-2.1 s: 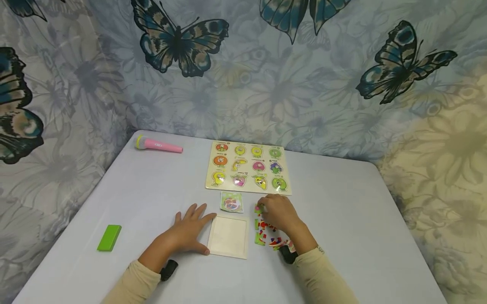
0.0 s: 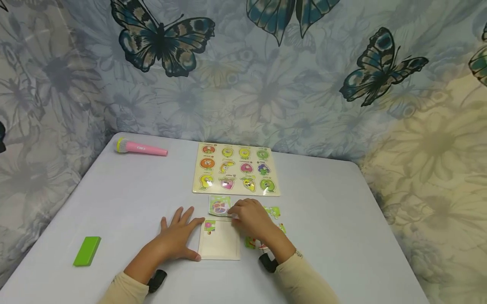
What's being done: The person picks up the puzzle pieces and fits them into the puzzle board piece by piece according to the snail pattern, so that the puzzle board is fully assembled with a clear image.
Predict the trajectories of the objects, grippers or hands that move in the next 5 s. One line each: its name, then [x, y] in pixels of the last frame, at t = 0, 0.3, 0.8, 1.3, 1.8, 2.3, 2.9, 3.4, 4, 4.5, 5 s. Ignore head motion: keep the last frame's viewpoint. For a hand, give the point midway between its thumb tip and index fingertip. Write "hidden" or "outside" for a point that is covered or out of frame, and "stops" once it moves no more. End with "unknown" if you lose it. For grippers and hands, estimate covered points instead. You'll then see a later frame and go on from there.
green edge puzzle piece: [268, 211] [268, 211] [263, 210] [262, 211] [238, 218] [220, 225] stops
green corner puzzle piece with white spots: [276, 212] [276, 212] [276, 212] [276, 212] [276, 212] [276, 212] [276, 212] [276, 213] [276, 214] [276, 213] [257, 218]
right hand: [237, 219] [266, 213] [270, 213] [270, 214] [245, 219] [226, 228] [226, 228] [258, 216] [281, 217] [281, 216] [262, 220]

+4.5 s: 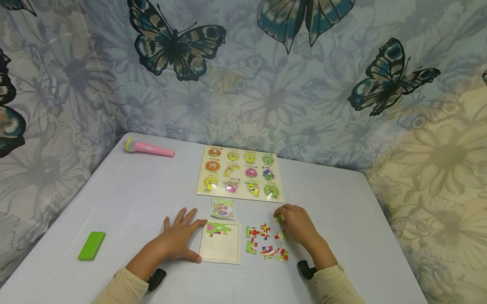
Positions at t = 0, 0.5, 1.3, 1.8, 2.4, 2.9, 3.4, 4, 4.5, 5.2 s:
green corner puzzle piece with white spots: [280, 219] [260, 222] [231, 229] stops
green and red edge puzzle piece: [252, 232] [252, 232] hidden hidden [251, 231] [251, 231] [241, 226] [210, 236] stops
right hand: [285, 222] [266, 224] [239, 233] [251, 229] [261, 234] [260, 234] [248, 230] [218, 238] [217, 239] [231, 234]

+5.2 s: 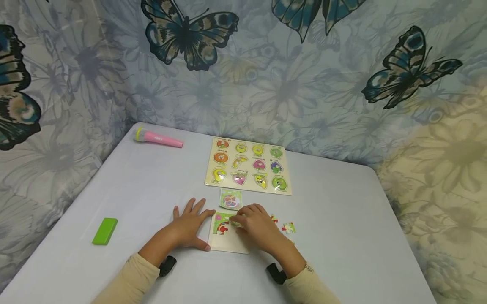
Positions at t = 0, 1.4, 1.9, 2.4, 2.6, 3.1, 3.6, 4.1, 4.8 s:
red and yellow center puzzle piece: [274, 220] [250, 225] [230, 231] stops
green and white edge puzzle piece: [289, 228] [289, 228] [289, 228] [289, 228] [289, 228] [287, 227] [288, 228] [267, 226] [239, 230]
right hand: [241, 227] [260, 228] [238, 233] [237, 233] [247, 230] [294, 228] [297, 231] [276, 230] [248, 234]

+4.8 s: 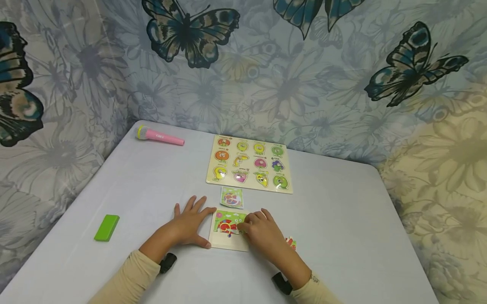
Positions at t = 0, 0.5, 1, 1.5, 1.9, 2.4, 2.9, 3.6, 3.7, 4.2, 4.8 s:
green corner puzzle piece with purple patch: [259, 236] [259, 236] [260, 236] [249, 232] [220, 236] stops
red and purple striped puzzle piece: [276, 241] [276, 241] [276, 241] [276, 241] [276, 241] [276, 241] [276, 241] [275, 239] [275, 239] [274, 239] [232, 237]
right hand: [248, 232] [265, 231] [269, 241] [258, 235] [230, 240] [226, 239] [226, 239] [283, 240] [285, 240] [284, 239] [242, 240]

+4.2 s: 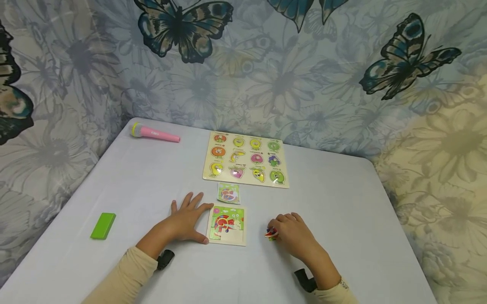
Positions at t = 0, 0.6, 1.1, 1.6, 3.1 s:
red and purple striped puzzle piece: [271, 234] [229, 233] [225, 234] stops
green and orange corner puzzle piece: [286, 238] [286, 238] [286, 238] hidden [236, 235]
right hand: [281, 234] [239, 235] [233, 236] [267, 230] [242, 236]

